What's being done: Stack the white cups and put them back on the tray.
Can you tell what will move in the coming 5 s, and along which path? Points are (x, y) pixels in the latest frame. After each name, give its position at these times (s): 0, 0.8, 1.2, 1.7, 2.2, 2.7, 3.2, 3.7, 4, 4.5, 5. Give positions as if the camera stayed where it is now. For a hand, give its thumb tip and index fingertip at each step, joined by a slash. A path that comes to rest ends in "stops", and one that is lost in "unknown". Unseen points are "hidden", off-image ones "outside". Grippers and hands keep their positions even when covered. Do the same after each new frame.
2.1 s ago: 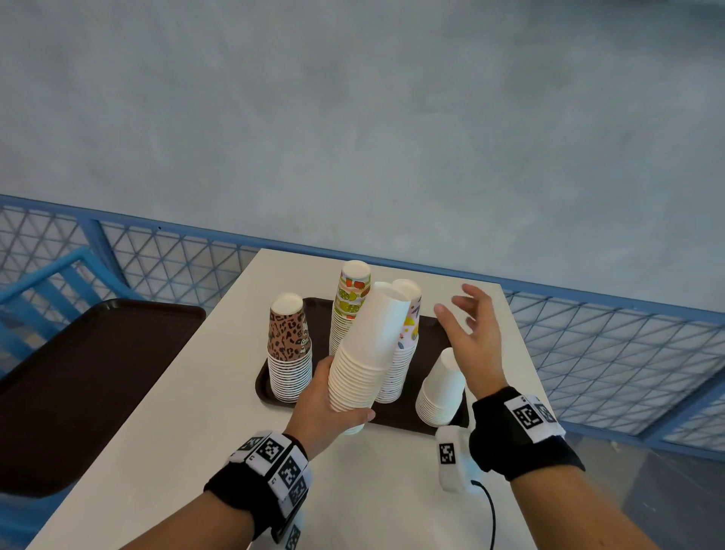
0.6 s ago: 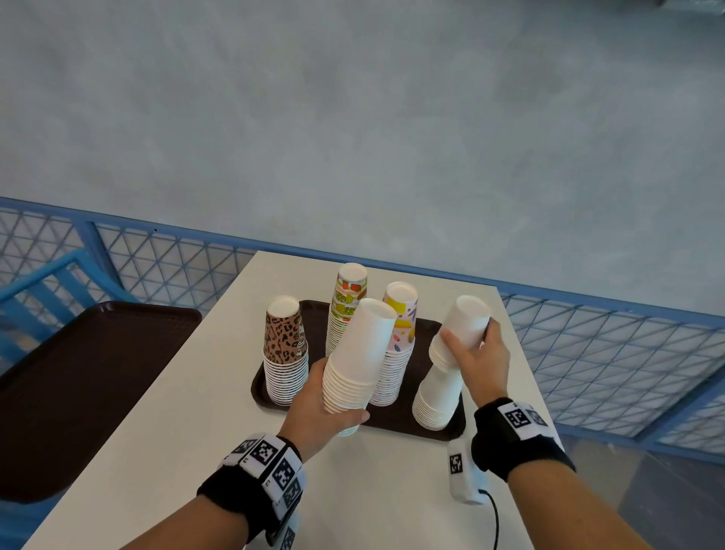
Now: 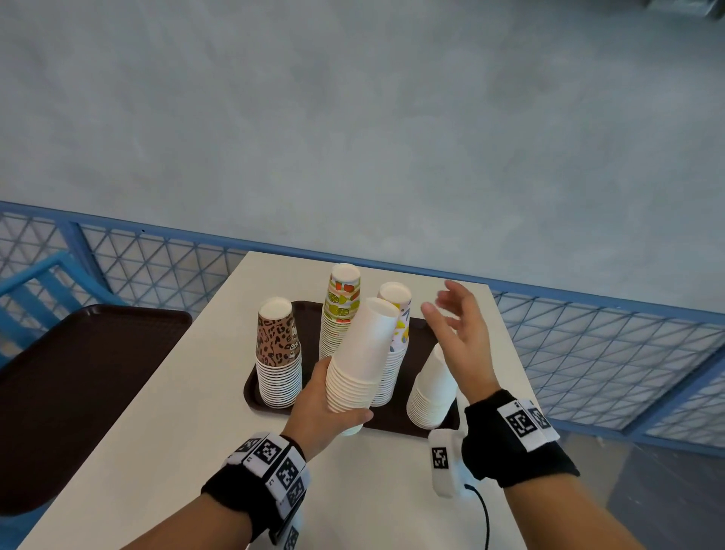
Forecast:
stack of white paper cups: (361, 356) (347, 367) (348, 354) (356, 345) (354, 368) (363, 353) (375, 342) (374, 365) (372, 351) (364, 344) (363, 337)
white paper cup: hidden (451, 285) (450, 341) hidden hidden hidden hidden hidden hidden hidden hidden
white paper cup: hidden hidden hidden hidden (398, 300) (462, 317) hidden hidden hidden hidden hidden
white paper cup: hidden hidden hidden hidden hidden hidden hidden (395, 320) (451, 275) (456, 337) hidden
left hand: (375, 419)/(345, 356) (358, 425)/(333, 366) (361, 408)/(333, 354) (376, 401)/(340, 347) (373, 414)/(342, 367) (381, 406)/(349, 363) (393, 396)/(358, 351) (399, 396)/(367, 348) (390, 404)/(357, 357) (376, 392)/(348, 350) (374, 387)/(347, 343)
right hand: (424, 307)/(445, 280) (451, 268)/(483, 246) (442, 335)/(462, 310) (369, 325)/(393, 290) (386, 300)/(409, 279) (448, 324)/(481, 290) (417, 319)/(437, 297) (391, 314)/(417, 287) (445, 268)/(480, 247) (449, 342)/(469, 317) (388, 312)/(412, 285)

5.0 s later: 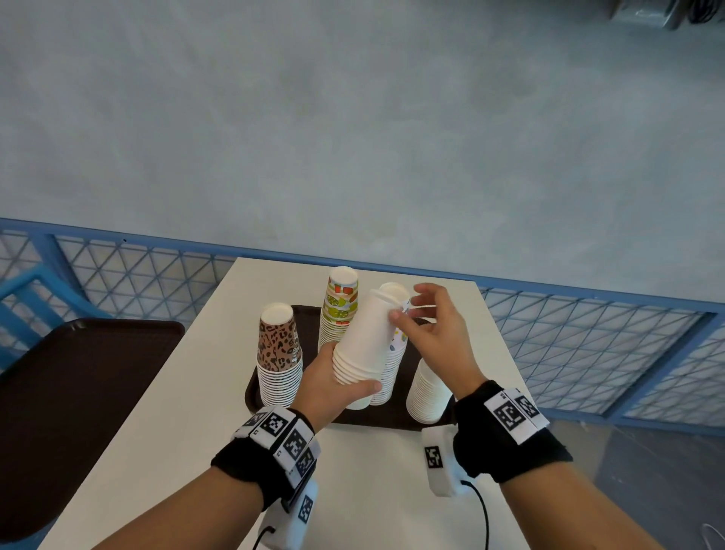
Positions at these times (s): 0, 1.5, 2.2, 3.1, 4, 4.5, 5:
stack of white paper cups: (366, 338) (376, 339) (394, 360) (387, 344) hidden hidden hidden
left hand: (380, 385)/(350, 344) (394, 375)/(361, 338) (416, 391)/(387, 347) (407, 381)/(374, 342) unknown
right hand: (392, 312)/(412, 285) (438, 309)/(459, 287) (421, 300)/(450, 262) (434, 312)/(455, 283) unknown

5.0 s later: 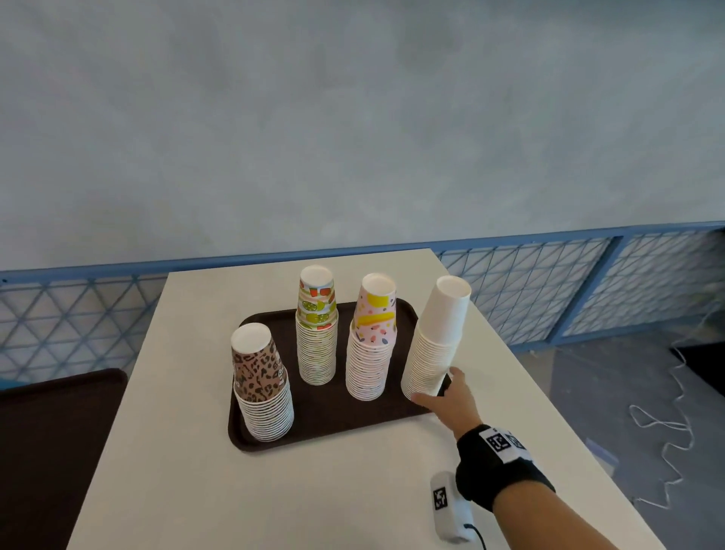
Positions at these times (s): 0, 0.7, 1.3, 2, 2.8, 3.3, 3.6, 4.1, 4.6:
leopard-print cup stack: (262, 382) (262, 382) (262, 382) (262, 382) hidden hidden hidden (264, 300) (264, 300)

